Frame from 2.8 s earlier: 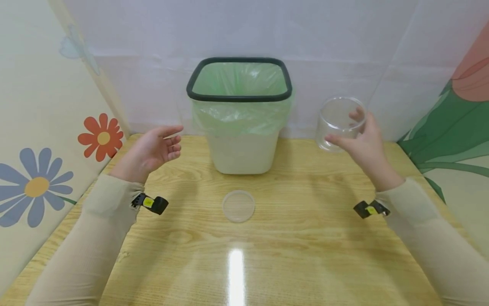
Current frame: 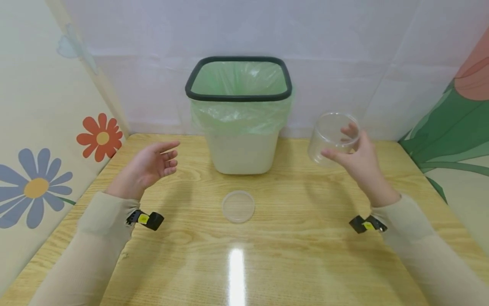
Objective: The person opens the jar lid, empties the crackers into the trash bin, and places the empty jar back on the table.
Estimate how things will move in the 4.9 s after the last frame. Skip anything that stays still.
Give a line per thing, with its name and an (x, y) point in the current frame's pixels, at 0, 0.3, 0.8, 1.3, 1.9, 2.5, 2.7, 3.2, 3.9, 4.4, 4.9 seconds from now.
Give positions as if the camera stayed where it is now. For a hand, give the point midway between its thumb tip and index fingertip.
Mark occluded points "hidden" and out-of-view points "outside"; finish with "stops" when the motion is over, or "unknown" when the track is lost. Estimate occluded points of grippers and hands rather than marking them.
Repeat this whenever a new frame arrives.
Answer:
clear plastic jar: (333, 139) (332, 142) (330, 146) (325, 151) (323, 155) (320, 159) (319, 160) (316, 164) (312, 170) (309, 174) (305, 178)
left hand: (170, 142) (171, 145) (173, 148) (172, 150) (173, 154) (175, 156) (175, 158) (176, 158) (178, 161) stops
right hand: (328, 136) (326, 138) (323, 142) (319, 148) (317, 152) (314, 156) (313, 158) (310, 162) (306, 168) (303, 171) (300, 177)

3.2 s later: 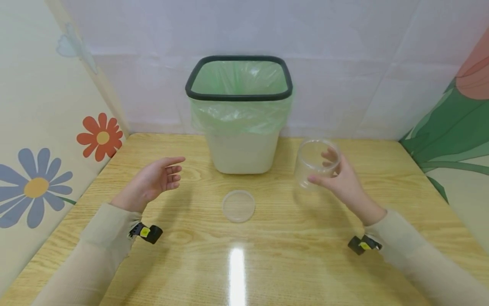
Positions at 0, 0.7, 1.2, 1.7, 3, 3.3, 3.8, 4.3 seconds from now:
clear plastic jar: (316, 164) (312, 170) (309, 173) (305, 178) (298, 189) (297, 190) (295, 192) (296, 194)
left hand: (176, 158) (178, 160) (178, 161) (179, 164) (183, 169) stops
right hand: (310, 162) (307, 167) (304, 171) (300, 177) (291, 188) (290, 189) stops

